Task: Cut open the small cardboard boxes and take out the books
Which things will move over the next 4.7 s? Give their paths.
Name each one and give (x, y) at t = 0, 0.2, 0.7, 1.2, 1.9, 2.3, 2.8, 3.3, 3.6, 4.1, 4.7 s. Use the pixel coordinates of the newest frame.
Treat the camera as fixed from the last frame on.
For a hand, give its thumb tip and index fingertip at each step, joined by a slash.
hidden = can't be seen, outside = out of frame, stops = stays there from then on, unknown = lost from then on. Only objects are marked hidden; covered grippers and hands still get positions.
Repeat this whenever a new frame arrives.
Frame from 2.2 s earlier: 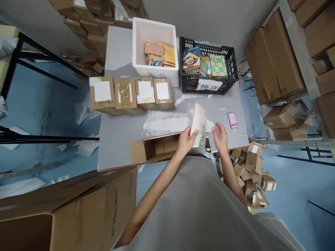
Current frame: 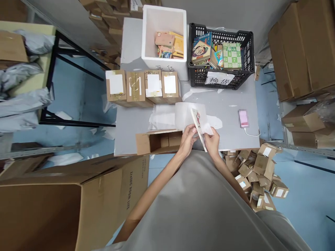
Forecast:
cream and pink paperback book: (199, 129) (194, 131) (172, 129) (160, 124) (181, 109) (181, 106) (188, 101) (194, 110) (192, 115) (189, 109) (186, 119)
translucent white wrapping sleeve: (192, 119) (192, 119) (193, 116) (183, 124) (192, 130) stops
left hand: (197, 129)/(197, 126) (196, 129)/(193, 128) (164, 129)/(164, 127) (150, 123)/(155, 122) (167, 116)/(159, 104) (169, 121)/(177, 118) (180, 126)/(184, 119) (166, 123)/(173, 111) (175, 128)/(183, 121) (187, 131)/(189, 124) (172, 125)/(178, 123)
right hand: (204, 132)/(202, 130) (204, 133)/(202, 130) (210, 118)/(208, 116) (196, 115)/(198, 109) (193, 117)/(190, 117) (193, 115)/(191, 115) (172, 124)/(181, 113) (203, 116)/(201, 113) (202, 116)/(199, 115) (178, 123)/(183, 117) (197, 118)/(196, 115)

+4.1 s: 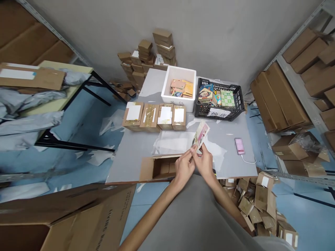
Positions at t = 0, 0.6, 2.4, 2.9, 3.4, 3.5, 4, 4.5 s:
cream and pink paperback book: (200, 136) (197, 144) (209, 141) (200, 141) (177, 143) (188, 140) (196, 150) (197, 148)
left hand: (198, 155)/(199, 148) (187, 149)/(189, 148) (217, 160)/(217, 149) (196, 144)/(196, 139) unknown
right hand: (192, 148)/(194, 142) (207, 143)/(204, 141) unknown

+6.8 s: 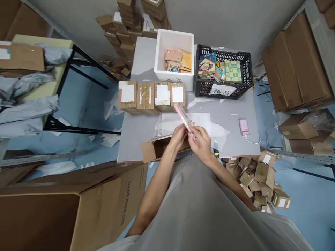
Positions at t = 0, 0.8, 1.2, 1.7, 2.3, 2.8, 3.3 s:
cream and pink paperback book: (186, 123) (202, 124) (206, 128) (206, 123) (218, 65) stops
open small cardboard box: (165, 147) (165, 147) (165, 147) (165, 147) (165, 147) (169, 142) (166, 148)
left hand: (191, 123)/(192, 122) (200, 133)/(199, 126) (194, 132)/(195, 131) (200, 126)/(197, 124) (201, 88)/(200, 85) (189, 136)/(187, 128) (187, 142)/(188, 135)
right hand: (190, 134)/(185, 126) (207, 125)/(203, 127) (217, 128)/(211, 127) (215, 132)/(211, 129) (220, 89)/(222, 89) (204, 135)/(206, 129) (198, 135)/(197, 131)

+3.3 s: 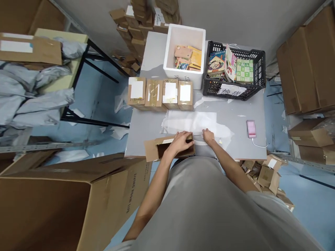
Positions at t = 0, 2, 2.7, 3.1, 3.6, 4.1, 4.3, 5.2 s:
open small cardboard box: (173, 147) (173, 147) (173, 147) (173, 147) (173, 147) (178, 146) (181, 144) (185, 144)
translucent white wrapping sleeve: (204, 125) (196, 124) (208, 114) (209, 119) (188, 136) (156, 152) (154, 153) (155, 156)
white wrapping sheet: (178, 121) (180, 125) (201, 117) (204, 121) (192, 134) (167, 148) (171, 146) (174, 148)
left hand: (193, 142)/(194, 134) (174, 126)/(165, 121) (198, 121)/(196, 120) (200, 135)/(199, 124) (192, 145)/(194, 135) (172, 160)/(175, 154) (169, 164)/(172, 157) (151, 155)/(151, 147)
right hand: (203, 134)/(203, 130) (204, 128)/(209, 126) (208, 121)/(208, 122) (211, 124)/(209, 126) (193, 138)/(195, 132) (173, 149)/(169, 151) (176, 143)/(172, 146) (185, 147)/(186, 142)

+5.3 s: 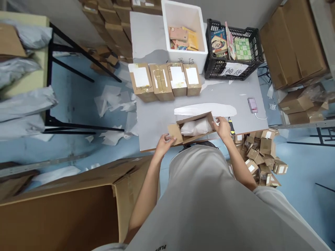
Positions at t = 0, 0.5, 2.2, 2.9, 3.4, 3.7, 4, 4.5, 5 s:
open small cardboard box: (195, 129) (200, 130) (264, 146) stops
translucent white wrapping sleeve: (195, 128) (208, 128) hidden hidden hidden hidden hidden hidden hidden
white wrapping sheet: (195, 128) (208, 128) hidden hidden hidden hidden hidden hidden hidden
left hand: (175, 137)/(170, 134) (189, 135)/(184, 136) (273, 165)/(270, 164) (233, 162)/(228, 161) (192, 182)/(189, 180) (182, 166)/(179, 166) (173, 147)/(170, 148) (165, 122)/(163, 126) (160, 101)/(157, 91)
right hand: (214, 122)/(215, 120) (228, 129)/(225, 129) (288, 163)/(284, 161) (240, 150)/(235, 149) (200, 163)/(196, 161) (193, 151)/(189, 150) (184, 136)/(181, 137) (188, 121)/(185, 122) (181, 118)/(178, 118)

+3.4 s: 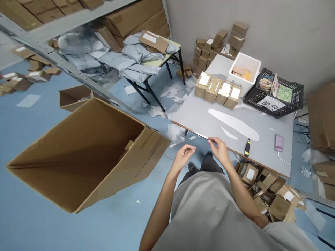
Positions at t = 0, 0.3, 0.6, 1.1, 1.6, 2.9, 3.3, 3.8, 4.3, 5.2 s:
sealed small cardboard box with white label: (203, 83) (203, 83) (203, 83) (203, 83) (203, 83) (193, 87) (202, 114) (218, 126) stops
left hand: (196, 150)/(193, 150) (197, 133)/(194, 135) (199, 117)/(195, 121) (203, 104)/(198, 108) (205, 97)/(207, 91) (195, 94)/(187, 86) (197, 122)/(198, 110) (209, 130)/(219, 125) (205, 130)/(209, 122) (208, 133)/(209, 121)
right hand: (210, 141)/(207, 140) (208, 131)/(205, 131) (209, 119)/(206, 119) (216, 114)/(213, 114) (213, 109)/(211, 109) (211, 110)/(209, 111) (218, 119)/(217, 118) (226, 135)/(228, 130) (229, 134)/(229, 129) (223, 135)/(226, 128)

